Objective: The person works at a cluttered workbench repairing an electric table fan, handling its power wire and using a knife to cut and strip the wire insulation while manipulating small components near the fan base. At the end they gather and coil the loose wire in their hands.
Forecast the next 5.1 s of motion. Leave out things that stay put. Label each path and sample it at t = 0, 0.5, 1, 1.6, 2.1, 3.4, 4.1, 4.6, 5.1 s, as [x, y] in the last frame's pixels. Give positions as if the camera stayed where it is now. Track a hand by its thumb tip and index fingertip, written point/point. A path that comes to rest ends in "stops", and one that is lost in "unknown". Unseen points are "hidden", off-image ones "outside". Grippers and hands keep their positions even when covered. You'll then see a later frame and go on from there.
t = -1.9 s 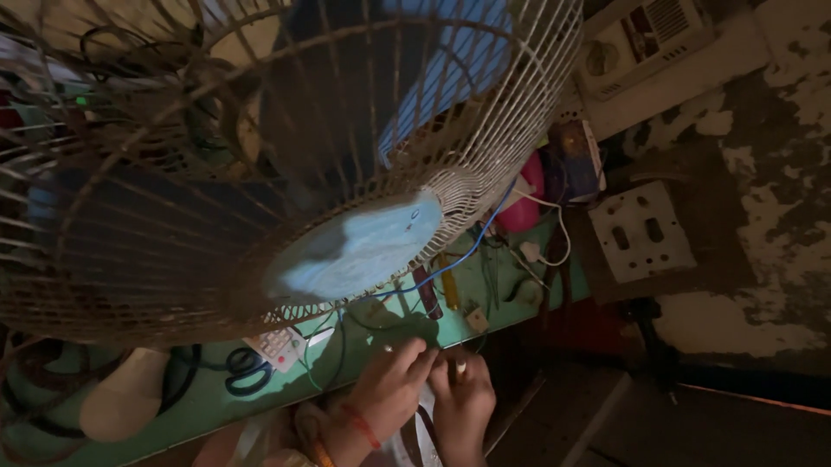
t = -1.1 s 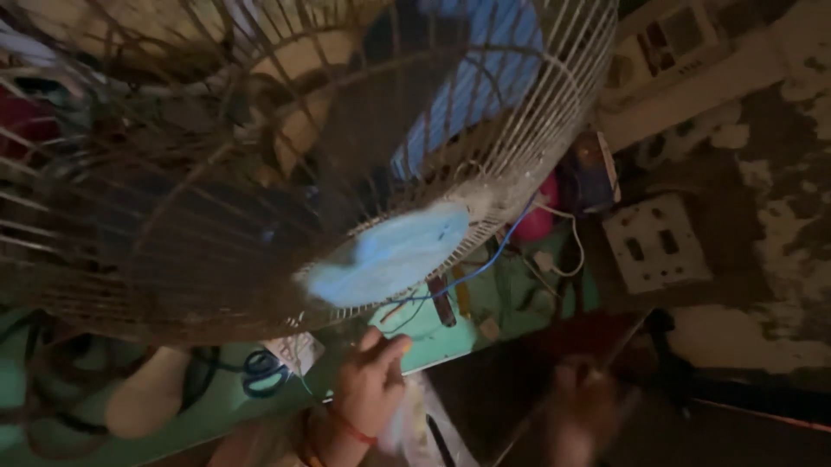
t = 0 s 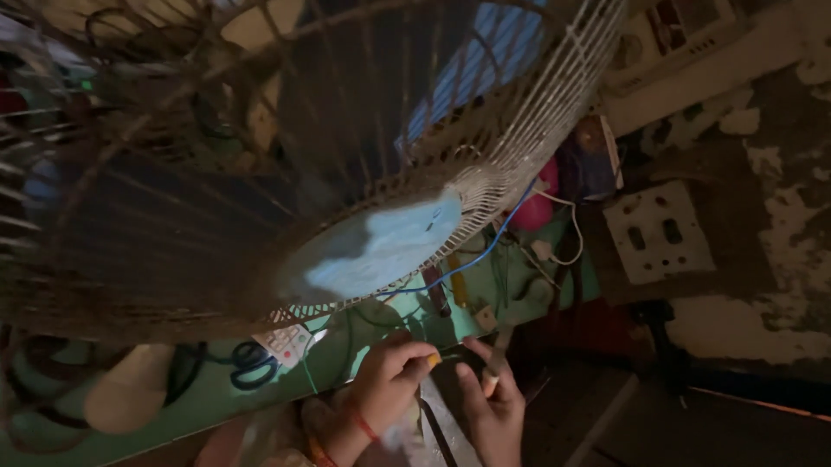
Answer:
knife with pale handle: [495, 366] [476, 345] [465, 378] [440, 366] [439, 366] [426, 372] [432, 371] [464, 383] [482, 339]
thin green wire: [309, 376] [310, 374] [307, 371] [320, 368] [327, 369] [322, 377] [376, 413] [385, 411] [440, 351]
left hand: [429, 359]/[433, 351] [417, 363]/[419, 357] [406, 355]/[412, 347] [416, 355]/[413, 349] [418, 351]/[416, 348] [422, 332]/[426, 336] [366, 349]/[353, 383] [372, 334]/[359, 364] [415, 370]/[434, 363]
right hand: [460, 370]/[469, 345] [451, 359]/[452, 359] [464, 396]/[459, 388] [439, 390]/[438, 380] [439, 388]/[437, 377] [411, 399]/[434, 390] [439, 418]/[424, 385] [431, 402]/[437, 382] [458, 342]/[451, 356]

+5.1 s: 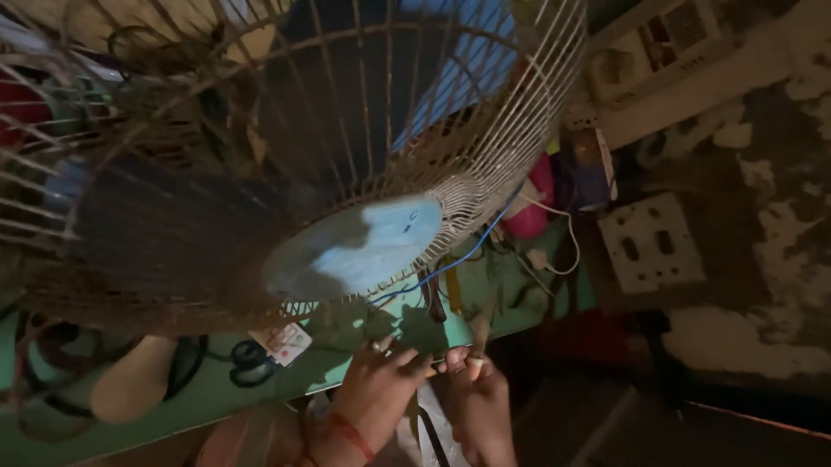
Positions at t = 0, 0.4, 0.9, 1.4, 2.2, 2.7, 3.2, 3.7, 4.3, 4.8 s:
knife with pale handle: [478, 350] [452, 378] [433, 378] [425, 381] [491, 380] [444, 370] [511, 342] [446, 374] [421, 334] [428, 361]
thin green wire: [436, 362] [293, 390] [297, 389] [305, 390] [291, 390] [290, 388] [291, 378] [298, 386] [288, 394] [285, 390]
left hand: [412, 380]/[430, 373] [410, 371]/[414, 369] [410, 346]/[410, 343] [424, 347]/[412, 356] [428, 372]/[429, 381] [431, 374]/[434, 367] [432, 390]/[429, 396] [420, 372]/[417, 374] [391, 337]/[387, 340] [403, 362]/[404, 361]
right hand: [455, 353]/[447, 367] [452, 400]/[449, 404] [438, 401]/[439, 394] [414, 407]/[436, 404] [487, 402]/[481, 387] [452, 387]/[449, 364] [509, 367]/[498, 358] [445, 415]/[456, 379] [425, 362]/[430, 317] [436, 399]/[437, 384]

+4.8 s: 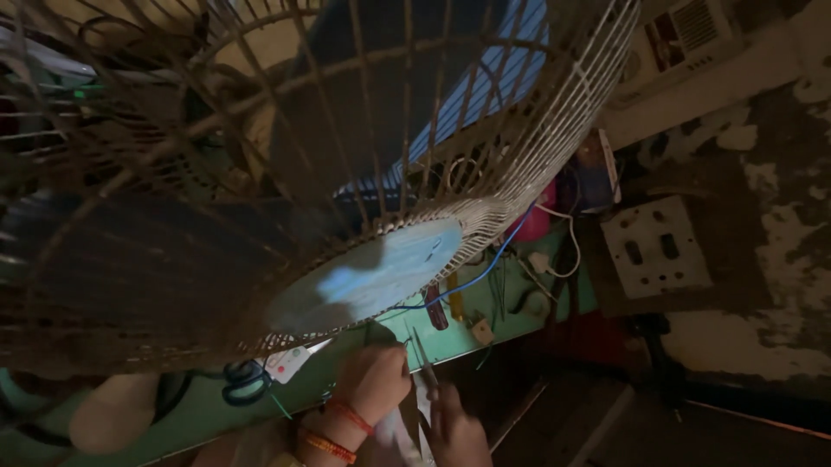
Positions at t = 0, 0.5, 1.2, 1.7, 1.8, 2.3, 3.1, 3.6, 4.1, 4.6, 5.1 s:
knife with pale handle: [426, 366] [420, 367] [407, 360] [407, 355] [406, 355] [408, 365] [414, 360] [428, 367] [425, 368] [452, 358] [446, 351]
thin green wire: [278, 402] [275, 400] [274, 392] [275, 388] [274, 389] [261, 406] [283, 387] [284, 391] [285, 389] [277, 393] [277, 399]
left hand: [401, 370]/[401, 368] [399, 372]/[398, 370] [398, 343]/[395, 359] [391, 345]/[391, 355] [390, 347]/[388, 360] [383, 367]/[384, 376] [397, 364]/[387, 377] [407, 349]/[411, 362] [405, 365]/[400, 370] [398, 380]/[403, 362] [398, 372]/[394, 371]
right hand: [434, 405]/[435, 390] [428, 392]/[429, 383] [405, 395]/[427, 380] [415, 384]/[426, 379] [416, 389]/[426, 377] [402, 405]/[419, 394] [418, 415]/[425, 364] [435, 415]/[441, 370] [429, 411]/[429, 401] [426, 360]/[425, 370] [420, 355]/[420, 360]

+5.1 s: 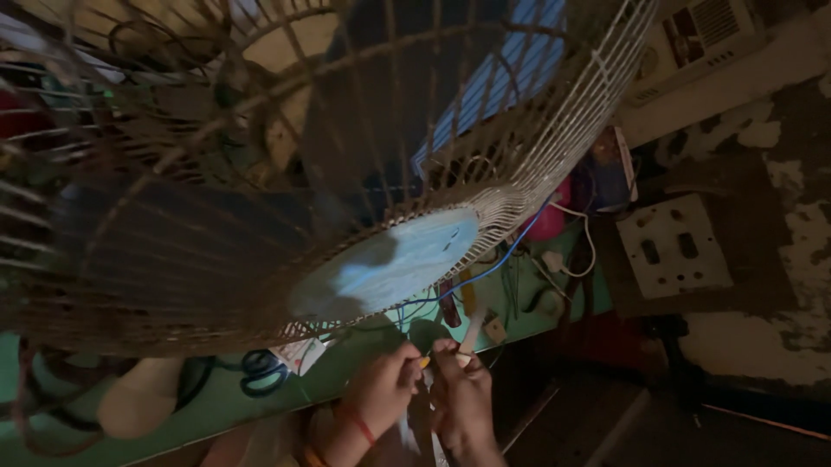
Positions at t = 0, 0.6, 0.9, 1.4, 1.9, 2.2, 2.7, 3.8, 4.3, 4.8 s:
knife with pale handle: [469, 342] [474, 335] [459, 364] [440, 354] [427, 353] [428, 353] [422, 348] [506, 374] [464, 370] [432, 371]
thin green wire: [303, 384] [299, 388] [298, 379] [313, 373] [312, 375] [318, 369] [317, 366] [283, 384] [286, 381] [288, 388]
left hand: [419, 363]/[416, 362] [421, 351]/[424, 346] [420, 347]/[419, 344] [411, 356]/[413, 357] [407, 360]/[409, 358] [423, 339]/[410, 355] [422, 355]/[416, 362] [394, 385]/[376, 403] [412, 367]/[417, 355] [408, 359]/[410, 353]
right hand: [442, 346]/[442, 351] [452, 344]/[446, 351] [464, 392]/[452, 391] [443, 381]/[443, 374] [423, 394]/[444, 364] [423, 397]/[445, 367] [425, 385]/[449, 367] [459, 395]/[457, 374] [468, 386]/[454, 389] [439, 397]/[444, 400]

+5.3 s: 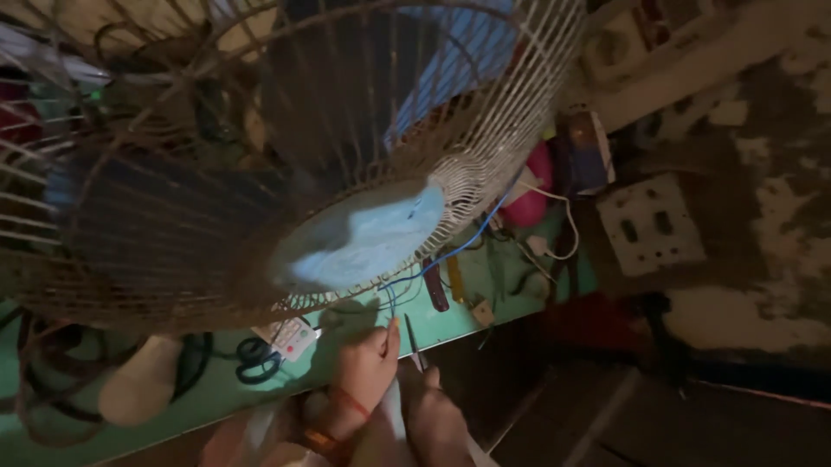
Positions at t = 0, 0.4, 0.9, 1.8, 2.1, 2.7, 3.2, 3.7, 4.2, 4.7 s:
knife with pale handle: [417, 353] [491, 361] [482, 344] [494, 362] [478, 366] [474, 364] [564, 353] [484, 384] [467, 375] [459, 383]
thin green wire: [283, 372] [277, 375] [276, 376] [280, 376] [279, 376] [280, 380] [277, 384] [275, 387] [277, 385] [285, 382]
left hand: [396, 323]/[388, 344] [412, 357]/[401, 369] [414, 371]/[406, 373] [418, 383]/[394, 391] [417, 386]/[394, 393] [420, 396]/[404, 398] [399, 396]/[371, 402] [408, 394]/[381, 406] [410, 412]/[387, 413] [416, 406]/[390, 416]
right hand: [414, 391]/[431, 383] [457, 377]/[455, 370] [444, 356]/[441, 355] [457, 365]/[456, 357] [444, 367]/[448, 358] [441, 369]/[447, 358] [532, 371]/[531, 359] [440, 383]/[443, 375] [437, 387]/[436, 375] [445, 372]/[452, 364]

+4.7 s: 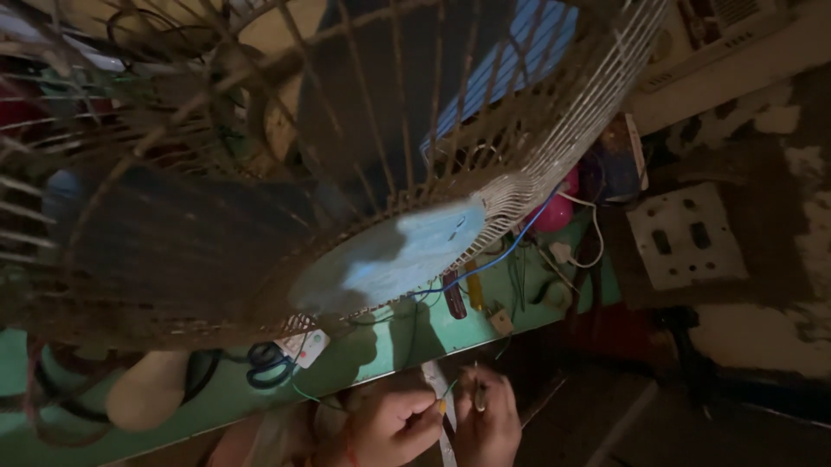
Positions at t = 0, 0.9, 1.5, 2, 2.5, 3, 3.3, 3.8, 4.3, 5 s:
knife with pale handle: [479, 393] [534, 365] [507, 361] [496, 364] [495, 366] [481, 351] [467, 329] [455, 373] [435, 355] [495, 375]
thin green wire: [296, 387] [296, 384] [296, 385] [290, 387] [284, 397] [382, 403] [292, 399] [292, 393] stops
left hand: [433, 418]/[406, 428] [392, 376]/[372, 398] [415, 380]/[386, 404] [437, 375]/[433, 364] [424, 358]/[424, 350] [419, 360]/[423, 373] [419, 359]/[423, 352] [418, 343]/[420, 336] [416, 338]/[417, 335] [425, 370]/[432, 364]
right hand: [464, 381]/[472, 373] [491, 383]/[490, 370] [473, 381]/[461, 390] [483, 371]/[473, 373] [461, 370]/[478, 346] [444, 361]/[443, 351] [445, 348]/[446, 344] [457, 398]/[448, 398] [428, 386]/[440, 387] [459, 383]/[469, 370]

